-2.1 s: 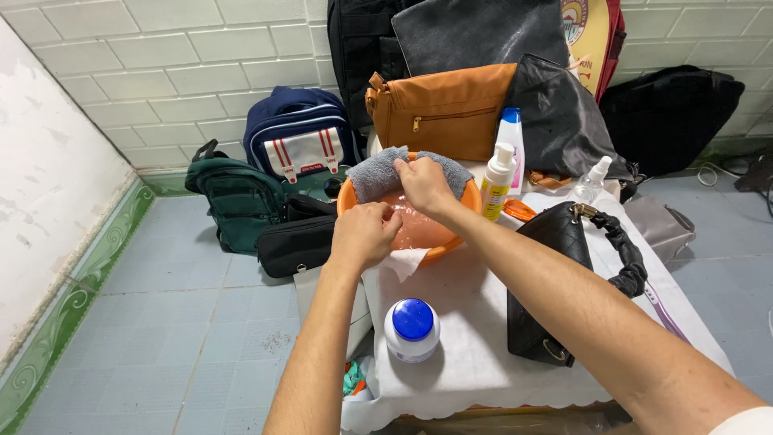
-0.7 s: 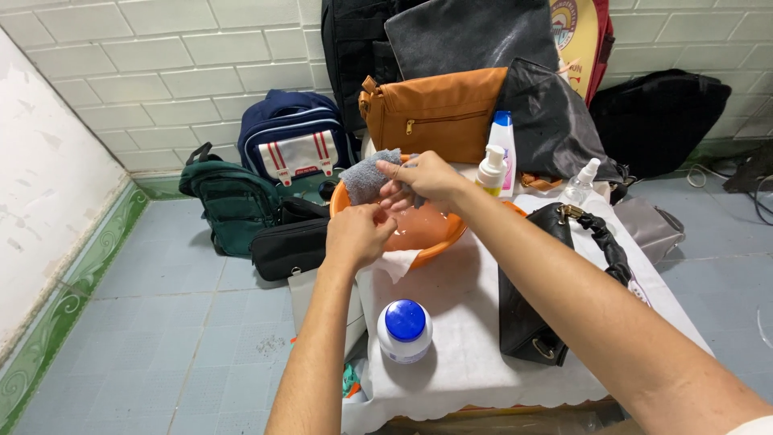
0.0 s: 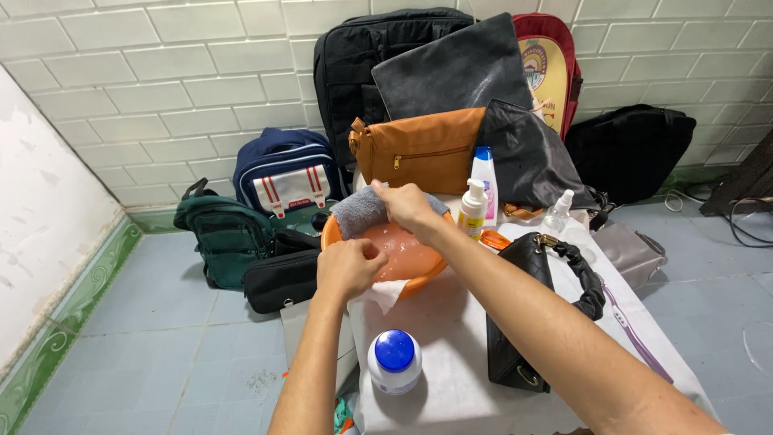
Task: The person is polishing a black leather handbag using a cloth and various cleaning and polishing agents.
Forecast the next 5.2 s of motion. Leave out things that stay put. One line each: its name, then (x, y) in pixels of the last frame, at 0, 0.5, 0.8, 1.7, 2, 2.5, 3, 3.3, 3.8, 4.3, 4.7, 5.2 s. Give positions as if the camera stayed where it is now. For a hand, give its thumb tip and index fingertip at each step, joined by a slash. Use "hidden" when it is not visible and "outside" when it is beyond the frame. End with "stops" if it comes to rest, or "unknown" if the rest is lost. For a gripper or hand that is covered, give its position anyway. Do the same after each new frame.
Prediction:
grey fluffy cloth: (435, 204) (429, 205) (434, 203) (433, 223) (432, 230) (443, 227) (444, 253) (432, 242) (420, 225) (447, 297) (432, 300) (432, 299)
left hand: (385, 258)/(374, 262) (391, 257)/(377, 261) (397, 253)/(379, 262) (384, 254)/(373, 259) (388, 232)/(381, 229) (400, 242)/(399, 239) (429, 254)/(426, 231) (402, 253)/(397, 227) (393, 208)/(392, 194) (435, 302)/(423, 280) (412, 296)/(414, 285) (393, 396)/(362, 359)
right hand: (373, 182)/(389, 214) (377, 210)/(384, 234) (381, 199)/(387, 223) (399, 212)/(410, 207) (398, 220)/(397, 210) (448, 219)/(442, 219) (447, 218)/(442, 230) (459, 233)/(451, 223) (443, 200)/(434, 183) (478, 323)/(465, 306) (455, 316)/(447, 306) (371, 367)/(409, 335)

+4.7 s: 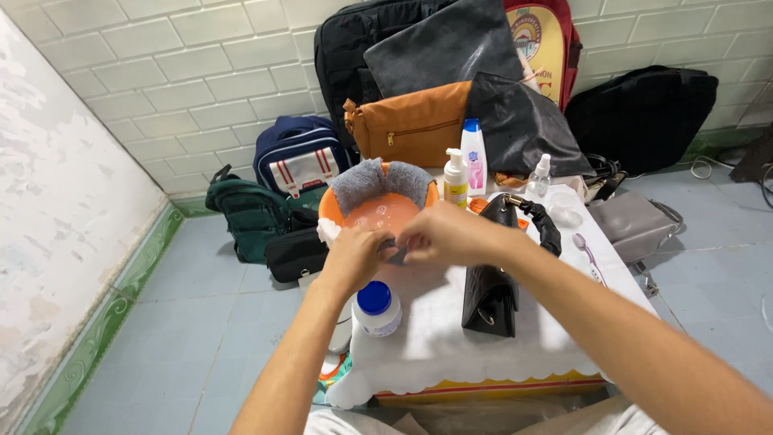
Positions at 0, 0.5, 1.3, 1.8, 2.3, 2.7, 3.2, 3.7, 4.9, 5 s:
white cream jar: (377, 314) (370, 311) (382, 343) (363, 347) (366, 342) (373, 341) (370, 347) (373, 333) stops
blue jar lid: (373, 297) (370, 295) (380, 320) (401, 304) (404, 315) stops
left hand: (390, 253)/(393, 243) (369, 333)/(342, 302) (411, 376)/(387, 317) (384, 365)/(350, 316) (375, 366)/(354, 312) (371, 377)/(366, 312) (368, 384)/(368, 317) (372, 358)/(369, 305) (387, 363)/(371, 307) (391, 360)/(373, 307)
right hand: (413, 260)/(408, 253) (349, 308)/(385, 284) (372, 344)/(374, 310) (400, 320)/(395, 285) (409, 315)/(395, 288) (439, 339)/(391, 320) (434, 355)/(386, 338) (418, 370)/(378, 332) (420, 358)/(384, 337) (419, 365)/(387, 351)

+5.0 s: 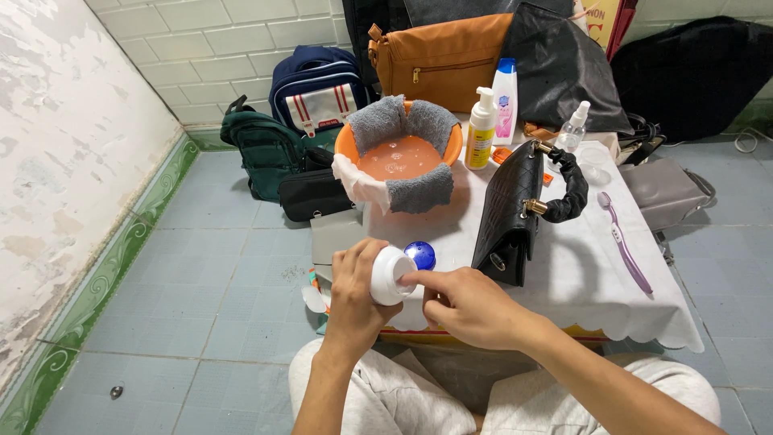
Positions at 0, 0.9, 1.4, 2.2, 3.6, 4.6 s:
white cream jar: (390, 275) (396, 278) (392, 278) (394, 281) (362, 270) (393, 270)
blue jar lid: (419, 256) (419, 256) (419, 256) (419, 256) (419, 256) (390, 254)
left hand: (402, 301)/(391, 246) (409, 291)/(399, 244) (408, 290)/(396, 245) (408, 294)/(396, 247) (395, 275)/(355, 248) (424, 293)/(392, 241)
right hand: (433, 308)/(400, 291) (434, 316)/(395, 304) (435, 302)/(396, 292) (440, 292)/(402, 288) (446, 284)/(453, 223) (391, 279)/(380, 194)

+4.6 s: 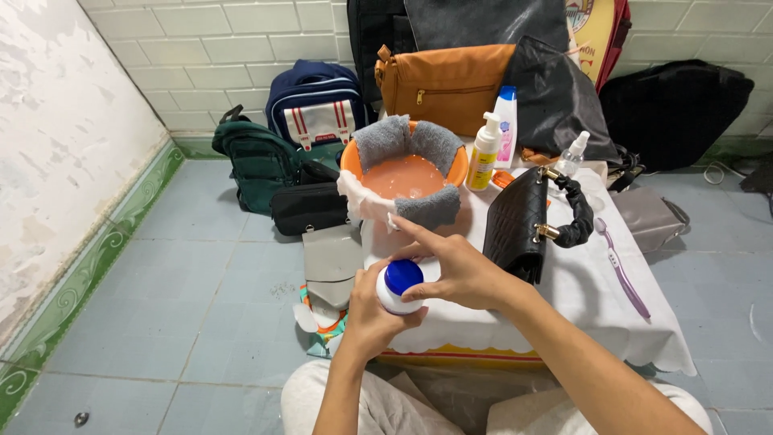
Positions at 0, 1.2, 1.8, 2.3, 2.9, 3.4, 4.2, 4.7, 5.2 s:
white cream jar: (400, 292) (405, 276) stops
black quilted leather handbag: (517, 227) (517, 227) (517, 227) (530, 225) (521, 265) (521, 265) (535, 264) (562, 266) (554, 272)
left hand: (432, 316)/(399, 262) (433, 292)/(400, 254) (437, 310)/(392, 284) (534, 252)/(507, 239) (482, 238)/(482, 252) (478, 236)/(482, 253) (489, 241)/(489, 254) (589, 308)/(597, 274) (592, 326)/(601, 302)
right hand: (403, 302)/(394, 215) (392, 285)/(402, 210) (430, 266)/(461, 198) (579, 221)/(605, 187) (537, 259)/(538, 239) (534, 264)/(533, 243) (582, 276)/(582, 248) (619, 245)/(601, 220) (575, 258)/(549, 243)

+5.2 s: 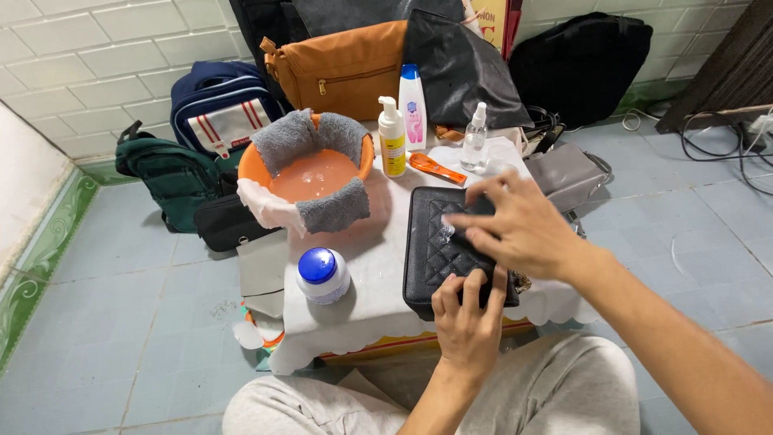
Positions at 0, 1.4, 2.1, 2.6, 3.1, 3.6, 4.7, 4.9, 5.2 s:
black quilted leather handbag: (453, 248) (440, 240) (428, 245) (428, 245) (446, 242) (444, 242) (444, 236) (437, 237) (436, 238)
left hand: (498, 292)/(501, 269) (412, 246)/(396, 234) (401, 246)/(391, 239) (395, 235)/(388, 234) (395, 218)/(401, 233) (448, 261)/(376, 237) (396, 225)/(384, 243) (385, 226)/(380, 245) (385, 224)/(384, 243)
right hand: (470, 230)/(448, 220) (558, 245)/(547, 209) (498, 257)/(473, 224) (502, 257)/(479, 237) (520, 261)/(506, 228) (502, 244)/(520, 203) (490, 238)/(488, 190) (468, 221)/(474, 206) (469, 225)/(465, 221)

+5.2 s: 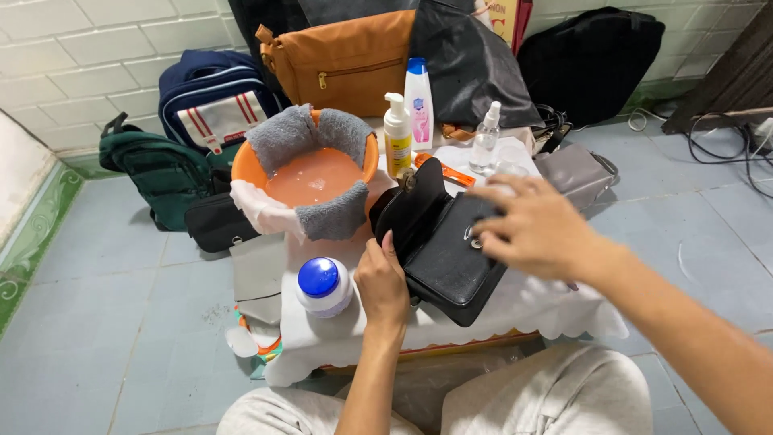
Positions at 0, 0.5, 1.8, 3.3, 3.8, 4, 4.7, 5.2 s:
black quilted leather handbag: (444, 248) (451, 250) (445, 246) (507, 159) (459, 238) (447, 247) (437, 240) (438, 241)
left hand: (391, 233)/(389, 253) (382, 238)/(380, 231) (383, 240)/(380, 231) (449, 192)/(473, 158) (425, 256)/(401, 230) (406, 258)/(392, 242) (402, 265)/(400, 247) (394, 260)/(400, 255)
right hand: (482, 236)/(476, 231) (405, 203)/(409, 217) (499, 194)/(508, 213) (555, 179)/(550, 158) (509, 245)/(518, 212) (504, 250)/(513, 226) (438, 262)/(460, 221) (426, 281)/(439, 240)

